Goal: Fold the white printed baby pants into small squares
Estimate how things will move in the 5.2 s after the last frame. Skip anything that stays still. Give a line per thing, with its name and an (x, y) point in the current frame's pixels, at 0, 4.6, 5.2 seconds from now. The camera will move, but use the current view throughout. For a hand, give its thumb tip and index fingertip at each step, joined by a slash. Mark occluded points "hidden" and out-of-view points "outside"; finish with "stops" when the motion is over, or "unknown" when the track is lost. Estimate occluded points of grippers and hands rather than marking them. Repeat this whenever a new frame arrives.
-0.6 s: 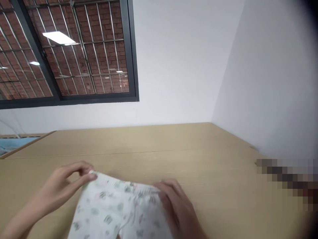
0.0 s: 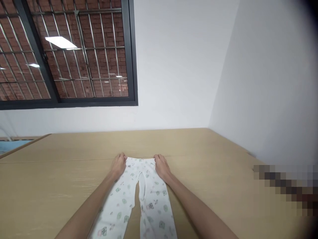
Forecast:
white printed baby pants: (140, 196) (132, 196) (132, 189)
right hand: (160, 163)/(154, 161) (131, 165)/(127, 160) (139, 232)/(137, 234)

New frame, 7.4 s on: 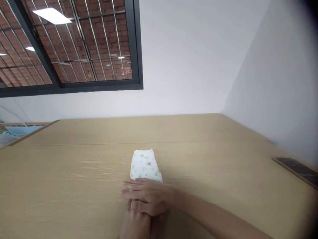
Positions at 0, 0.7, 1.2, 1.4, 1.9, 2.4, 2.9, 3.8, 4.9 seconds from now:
white printed baby pants: (146, 173) (146, 175) (145, 172) (146, 170) (144, 159) (144, 157) (144, 157) (145, 156) (149, 162)
left hand: (156, 215)/(152, 197) (153, 210)/(151, 188) (137, 194)/(140, 190) (135, 184)/(138, 184) (137, 160)/(135, 159) (136, 155)/(135, 145) (144, 161)/(144, 149) (144, 167)/(141, 155) (149, 174)/(152, 167)
right hand: (133, 210)/(119, 197) (137, 165)/(133, 154) (151, 177)/(148, 173) (157, 199)/(150, 174) (152, 153)/(150, 157) (151, 149)/(151, 144) (142, 159)/(142, 148) (149, 164)/(146, 151) (148, 149)/(145, 143)

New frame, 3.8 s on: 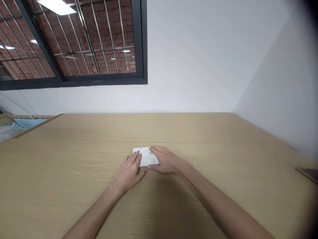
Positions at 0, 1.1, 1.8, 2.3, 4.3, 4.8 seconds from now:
white printed baby pants: (146, 157) (150, 164) (149, 164) (150, 163) hidden hidden
left hand: (145, 168)/(142, 154) (150, 178)/(154, 169) (155, 192)/(158, 172) (149, 175)/(151, 171) unknown
right hand: (150, 166)/(148, 152) (150, 150)/(146, 143) (149, 161)/(142, 154) (154, 153)/(152, 142) unknown

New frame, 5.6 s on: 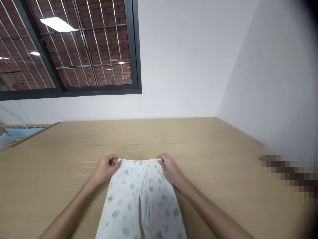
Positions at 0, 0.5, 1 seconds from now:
white printed baby pants: (139, 199) (145, 184) (145, 175)
left hand: (121, 161)/(118, 164) (129, 148)/(127, 150) (130, 142)/(128, 142)
right hand: (161, 159)/(157, 161) (161, 147)/(158, 146) (161, 141)/(157, 141)

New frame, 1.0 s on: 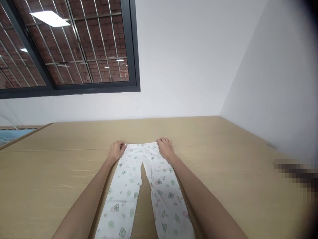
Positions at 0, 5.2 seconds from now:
white printed baby pants: (143, 183) (135, 192)
right hand: (161, 144)/(157, 143) outside

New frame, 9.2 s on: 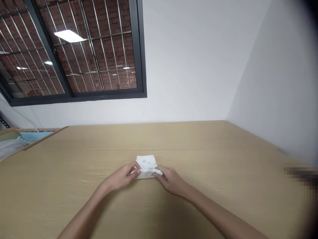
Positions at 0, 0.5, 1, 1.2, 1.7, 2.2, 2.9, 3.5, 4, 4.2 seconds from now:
white printed baby pants: (147, 167) (146, 162) (146, 161) (147, 162) (146, 163) (146, 163) (148, 156) (152, 167) stops
left hand: (140, 172)/(140, 172) (138, 160)/(136, 157) (146, 166)/(147, 154) (149, 170)/(151, 157) (148, 171)/(139, 156) (150, 173)/(145, 161) (140, 161)/(142, 160) (146, 172)/(145, 169) (160, 190)/(160, 177) (159, 189)/(157, 175)
right hand: (156, 174)/(152, 173) (153, 155)/(154, 155) (144, 161)/(143, 151) (143, 165)/(141, 155) (146, 164)/(150, 153) (147, 166)/(147, 154) (154, 152)/(154, 146) (158, 146)/(159, 141) (143, 174)/(138, 177) (148, 169)/(142, 164)

